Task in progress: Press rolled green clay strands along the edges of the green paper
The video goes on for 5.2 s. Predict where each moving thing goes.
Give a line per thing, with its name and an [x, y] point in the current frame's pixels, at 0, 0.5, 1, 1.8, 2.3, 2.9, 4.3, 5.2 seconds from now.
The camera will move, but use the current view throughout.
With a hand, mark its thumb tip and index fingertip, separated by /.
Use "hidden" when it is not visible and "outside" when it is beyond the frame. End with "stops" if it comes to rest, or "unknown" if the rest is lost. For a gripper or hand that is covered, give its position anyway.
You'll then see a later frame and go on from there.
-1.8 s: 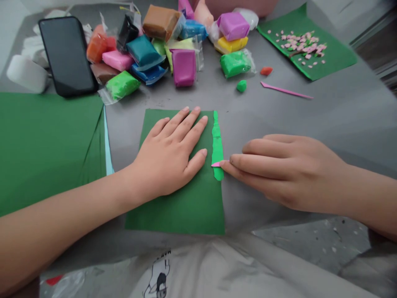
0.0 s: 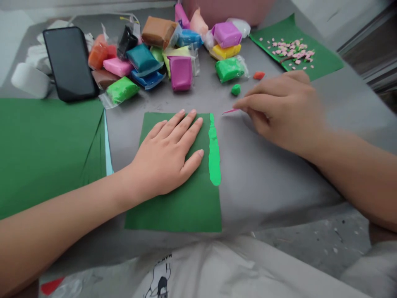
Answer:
pink plastic clay knife: [241, 107] [242, 113] [243, 113] [241, 118] [239, 121] [241, 119] [236, 116] [236, 132]
right hand: [243, 101]/[229, 111] [235, 111]/[227, 114] [235, 111]/[225, 112] [230, 116]/[221, 118] [224, 119]/[217, 121] [226, 120]/[222, 122] [221, 117]/[216, 117] [220, 135]/[215, 139]

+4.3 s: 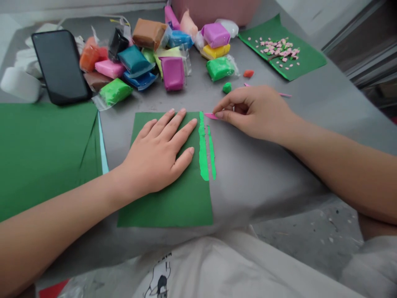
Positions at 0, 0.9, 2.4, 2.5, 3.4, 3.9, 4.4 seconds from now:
small green paper sheet with clay border: [167, 171] [167, 171] [167, 171] [167, 171] [161, 162] [154, 155] [154, 155]
pink plastic clay knife: [228, 114] [229, 129] [230, 138] [230, 140] [232, 122] [226, 113] [225, 110]
left hand: [190, 147]/[193, 121] [190, 147]/[194, 121] [190, 148]/[192, 121] [190, 148]/[193, 121] [186, 145]/[194, 120] [181, 139]/[192, 117] [180, 140]/[192, 117]
right hand: [214, 115]/[209, 116] [213, 133]/[209, 136] [221, 138]/[218, 146] [220, 138]/[218, 146] [212, 128]/[216, 127] [206, 121]/[211, 120] [208, 115]/[212, 114]

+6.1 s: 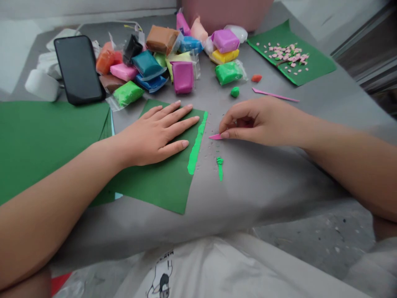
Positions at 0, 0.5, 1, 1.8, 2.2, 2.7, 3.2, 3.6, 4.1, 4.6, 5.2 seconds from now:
pink plastic clay knife: [232, 132] [233, 132] [236, 139] [239, 157] [239, 171] [237, 149] [235, 159] [239, 150] [234, 161] [243, 145] [233, 145]
small green clay scrap: [220, 166] [220, 166] [220, 166] [221, 166] [220, 166] [220, 161] [218, 170] [220, 162] [217, 171] [215, 167] [212, 158]
right hand: [214, 138]/[218, 138] [219, 137]/[222, 139] [220, 143]/[225, 144] [227, 165]/[227, 173] [229, 169]/[229, 182] [227, 157]/[228, 164] [223, 163]/[223, 169] [228, 153]/[229, 158] [239, 162]/[224, 168] [248, 148]/[235, 161] [231, 150]/[221, 163]

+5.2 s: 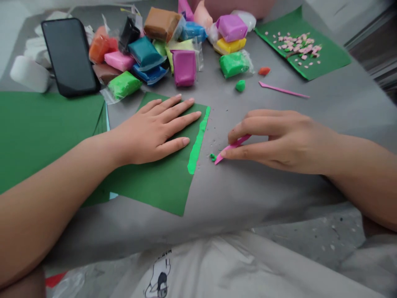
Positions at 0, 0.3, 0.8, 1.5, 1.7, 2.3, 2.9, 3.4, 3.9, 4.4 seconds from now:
pink plastic clay knife: [236, 144] [246, 133] [246, 125] [240, 130] [242, 126] [241, 128] [244, 128] [244, 124] [243, 124] [241, 118]
small green clay scrap: [213, 157] [221, 152] [229, 145] [219, 143] [221, 144] [222, 148] [225, 143] [223, 143] [222, 140] [215, 135]
right hand: [234, 149]/[223, 162] [245, 137]/[235, 152] [246, 128]/[228, 141] [241, 132]/[223, 145] [243, 131]/[224, 143] [240, 128]/[222, 138] [247, 125]/[228, 140] [241, 125]/[228, 137] [239, 126]/[227, 139] [235, 119]/[224, 130]

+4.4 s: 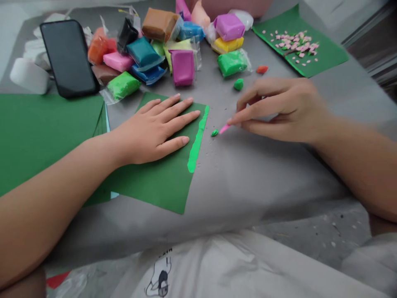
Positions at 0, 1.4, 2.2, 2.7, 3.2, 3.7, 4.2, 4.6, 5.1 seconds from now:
small green paper sheet with clay border: [161, 151] [161, 151] [161, 151] [161, 151] [161, 151] [163, 154] [177, 135] [186, 147] [189, 159]
pink plastic clay knife: [240, 116] [245, 149] [251, 120] [266, 112] stops
small green clay scrap: [215, 133] [224, 159] [207, 116] [217, 92] [233, 55] hidden hidden hidden [238, 87]
left hand: [188, 137]/[198, 112] [187, 136]/[197, 112] [219, 122]/[211, 114] [228, 116]/[222, 104] [160, 103]/[169, 79] [179, 132]/[179, 102] [166, 97]/[148, 95] [148, 159]/[139, 117] [144, 156]/[110, 101]
right hand: [234, 117]/[223, 128] [241, 150]/[229, 165] [246, 118]/[240, 126] [228, 124]/[215, 104] [231, 53]/[230, 65] [226, 88]/[233, 84] [253, 39]/[255, 52] [231, 66]/[245, 80] [214, 93]/[229, 92]

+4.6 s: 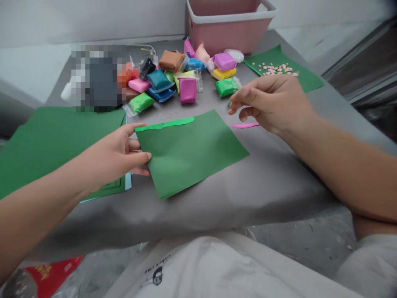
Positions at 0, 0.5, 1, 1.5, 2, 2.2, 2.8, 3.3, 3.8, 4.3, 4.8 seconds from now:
small green paper sheet with clay border: [189, 151] [191, 162] [196, 164] [194, 166] stops
small green clay scrap: hidden [232, 105] [231, 101] [230, 103] [225, 126] [226, 130] [226, 116] [246, 135] hidden hidden hidden
left hand: [158, 158]/[153, 126] [155, 157]/[131, 113] [198, 190]/[200, 154] [196, 185]/[198, 155] [220, 110]/[213, 122] [237, 127]/[214, 123] [209, 111]/[209, 116] [206, 209]/[218, 170] stops
right hand: [222, 93]/[235, 101] [213, 109]/[225, 109] [221, 98]/[230, 104] [219, 103]/[223, 111] [214, 130]/[212, 131] [210, 136]/[206, 134] [216, 117]/[216, 120] [254, 140]/[237, 132] [241, 159]/[228, 130] [239, 158]/[230, 133] [238, 156]/[229, 131]

